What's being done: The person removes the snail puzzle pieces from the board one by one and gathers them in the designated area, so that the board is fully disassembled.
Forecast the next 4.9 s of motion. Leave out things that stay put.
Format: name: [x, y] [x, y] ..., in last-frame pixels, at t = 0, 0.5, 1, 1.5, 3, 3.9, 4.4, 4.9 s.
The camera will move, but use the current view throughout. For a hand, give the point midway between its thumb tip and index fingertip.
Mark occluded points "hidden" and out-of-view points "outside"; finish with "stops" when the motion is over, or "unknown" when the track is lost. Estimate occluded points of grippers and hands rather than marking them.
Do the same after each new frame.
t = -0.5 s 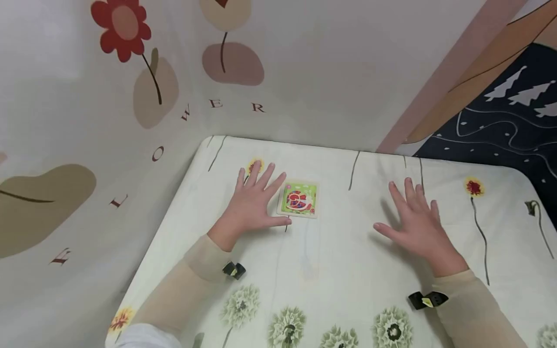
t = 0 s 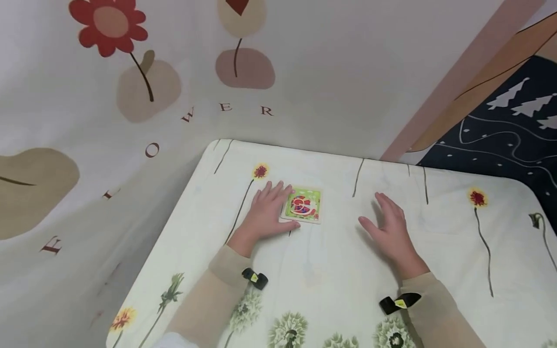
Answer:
pink and green corner puzzle piece: [296, 193] [296, 193] [296, 193] [296, 193] [295, 192] [296, 190] [298, 189] [313, 188]
right hand: [362, 207] [333, 202] [300, 203] [291, 197] [289, 191] [288, 190] [293, 190] [309, 190]

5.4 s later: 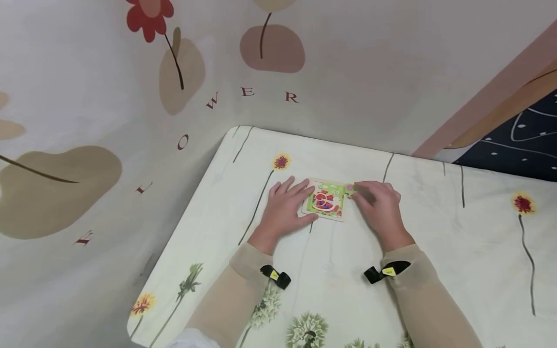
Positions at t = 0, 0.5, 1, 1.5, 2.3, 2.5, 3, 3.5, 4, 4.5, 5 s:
pink and green corner puzzle piece: [350, 189] [361, 194] [361, 193] [361, 193] hidden hidden hidden hidden hidden hidden hidden
right hand: [347, 190] [358, 194] [361, 192] [360, 191] [334, 187] [324, 188] [320, 187] [321, 188] [320, 188] [321, 187] [327, 188]

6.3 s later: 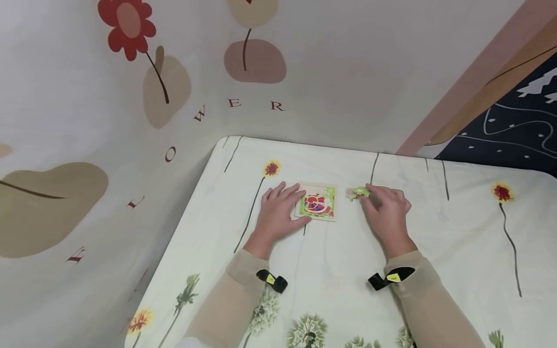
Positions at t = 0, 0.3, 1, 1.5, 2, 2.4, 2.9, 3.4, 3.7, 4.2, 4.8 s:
right hand: [358, 192] [363, 193] [365, 194] [363, 195] [362, 195] [338, 194] [322, 193] [321, 193] stops

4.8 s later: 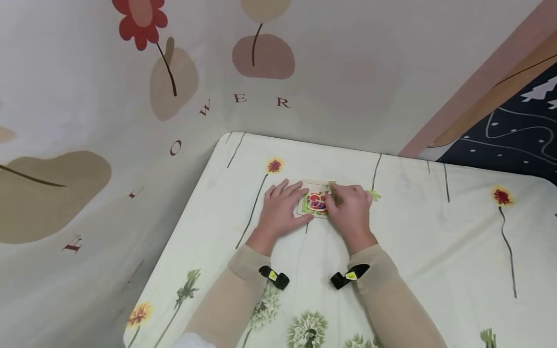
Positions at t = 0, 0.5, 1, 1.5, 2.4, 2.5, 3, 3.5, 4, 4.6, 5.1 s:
green corner puzzle piece: [332, 188] [347, 186] [368, 189] [382, 193] [388, 195] stops
right hand: [321, 189] [338, 189] [362, 191] [377, 195] [383, 198] [383, 199] [378, 198] [345, 195] [315, 198] [304, 197] [304, 197]

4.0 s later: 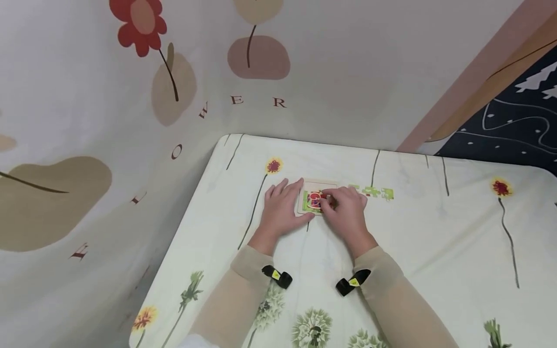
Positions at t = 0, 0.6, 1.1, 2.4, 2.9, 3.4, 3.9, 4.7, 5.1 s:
red and green edge puzzle piece: [312, 196] [310, 196] [312, 197] [310, 198] [312, 196] [324, 194] [351, 196] [355, 200] [355, 201]
right hand: [315, 196] [303, 195] [303, 195] [302, 197] [303, 196] [318, 195] [344, 196] [350, 200] [350, 200]

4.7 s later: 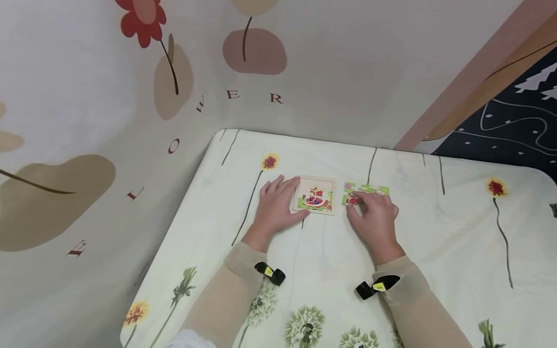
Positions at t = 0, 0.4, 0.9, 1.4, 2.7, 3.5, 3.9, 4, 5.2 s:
red patterned center puzzle piece: [317, 194] [317, 194] [317, 194] [317, 194] [316, 193] [315, 193] [315, 194] [316, 193] [374, 203]
right hand: [345, 199] [346, 199] [330, 199] [313, 196] [305, 191] [305, 190] [305, 192] [307, 192] [365, 201]

